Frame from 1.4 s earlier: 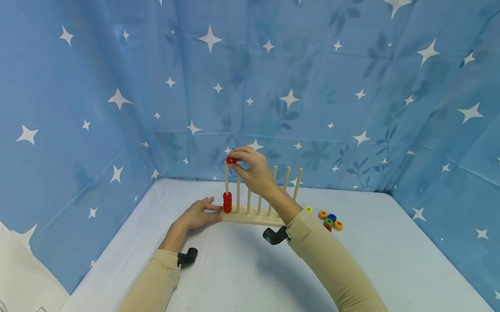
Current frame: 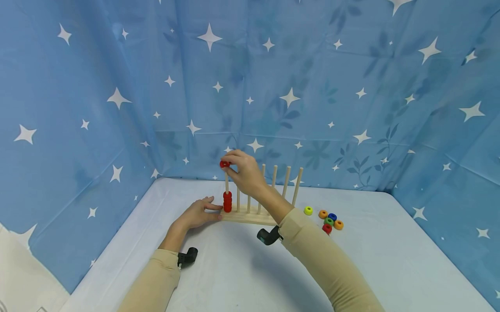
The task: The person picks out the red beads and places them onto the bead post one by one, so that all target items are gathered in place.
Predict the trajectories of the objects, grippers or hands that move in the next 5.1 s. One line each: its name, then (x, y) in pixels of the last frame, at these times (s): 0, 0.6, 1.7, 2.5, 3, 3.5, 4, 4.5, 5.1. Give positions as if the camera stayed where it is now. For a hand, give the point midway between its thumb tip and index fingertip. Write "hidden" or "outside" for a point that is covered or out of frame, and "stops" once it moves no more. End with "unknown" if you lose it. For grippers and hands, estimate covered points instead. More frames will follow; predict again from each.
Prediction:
red bead: (225, 164) (226, 161) (226, 160) (227, 190) stops
right hand: (225, 165) (226, 162) (226, 161) (228, 158) (247, 162) (259, 172) (266, 180) (274, 181) (297, 178)

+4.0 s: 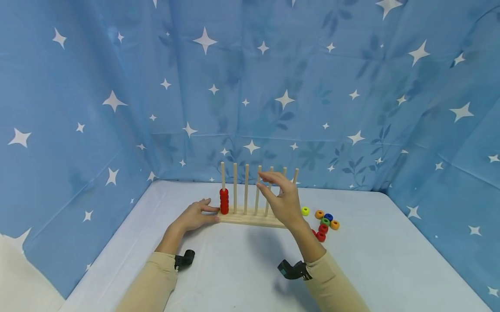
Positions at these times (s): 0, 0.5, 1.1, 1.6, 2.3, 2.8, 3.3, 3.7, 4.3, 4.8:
right hand: (262, 181) (270, 182) (292, 178) (309, 178) (315, 190) (313, 199) (313, 206) (312, 217) (311, 229) (311, 235)

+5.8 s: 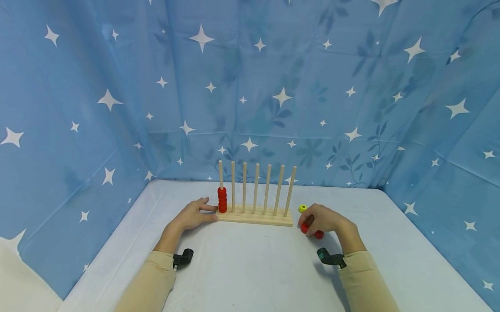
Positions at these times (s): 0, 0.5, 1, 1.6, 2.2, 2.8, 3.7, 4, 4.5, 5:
red bead: (305, 229) (303, 221) (301, 212) (299, 204) (291, 192) (280, 189) (263, 178) (256, 172) (246, 164) (238, 160)
right hand: (307, 232) (306, 225) (302, 215) (299, 207) (292, 194) (281, 190) (264, 179) (256, 172) (246, 166) (238, 160)

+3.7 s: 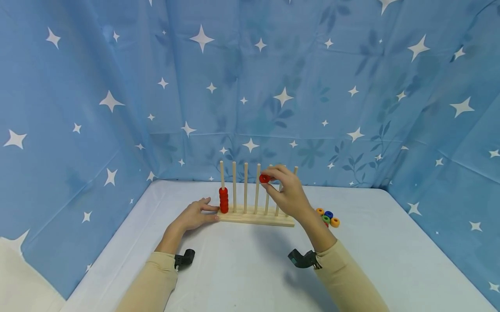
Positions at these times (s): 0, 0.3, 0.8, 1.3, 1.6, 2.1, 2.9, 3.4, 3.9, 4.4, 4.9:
red bead: (264, 179) (257, 172) (247, 165) (238, 161) (236, 157) (230, 154) (221, 153) (220, 155) (219, 159) stops
right hand: (265, 180) (257, 173) (247, 166) (239, 161) (236, 157) (231, 154) (223, 154) (221, 156) (220, 160) stops

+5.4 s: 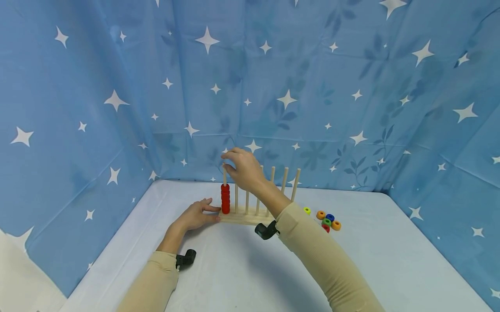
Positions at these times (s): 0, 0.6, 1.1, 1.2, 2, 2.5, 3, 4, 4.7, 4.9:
right hand: (225, 162) (229, 157) (238, 157) (242, 159) (260, 176) (265, 182) (280, 179) (311, 173) (318, 184) (319, 188)

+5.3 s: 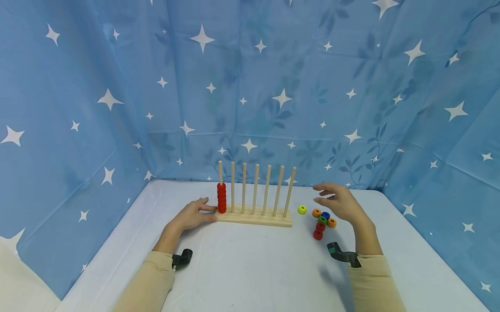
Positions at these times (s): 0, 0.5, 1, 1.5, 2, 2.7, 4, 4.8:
red bead: (318, 235) (318, 235) (318, 235) (318, 235) (318, 235) (310, 234) (302, 220) (300, 202)
right hand: (318, 195) (320, 201) (319, 216) (319, 228) (321, 232) (314, 234) (303, 223) (301, 204)

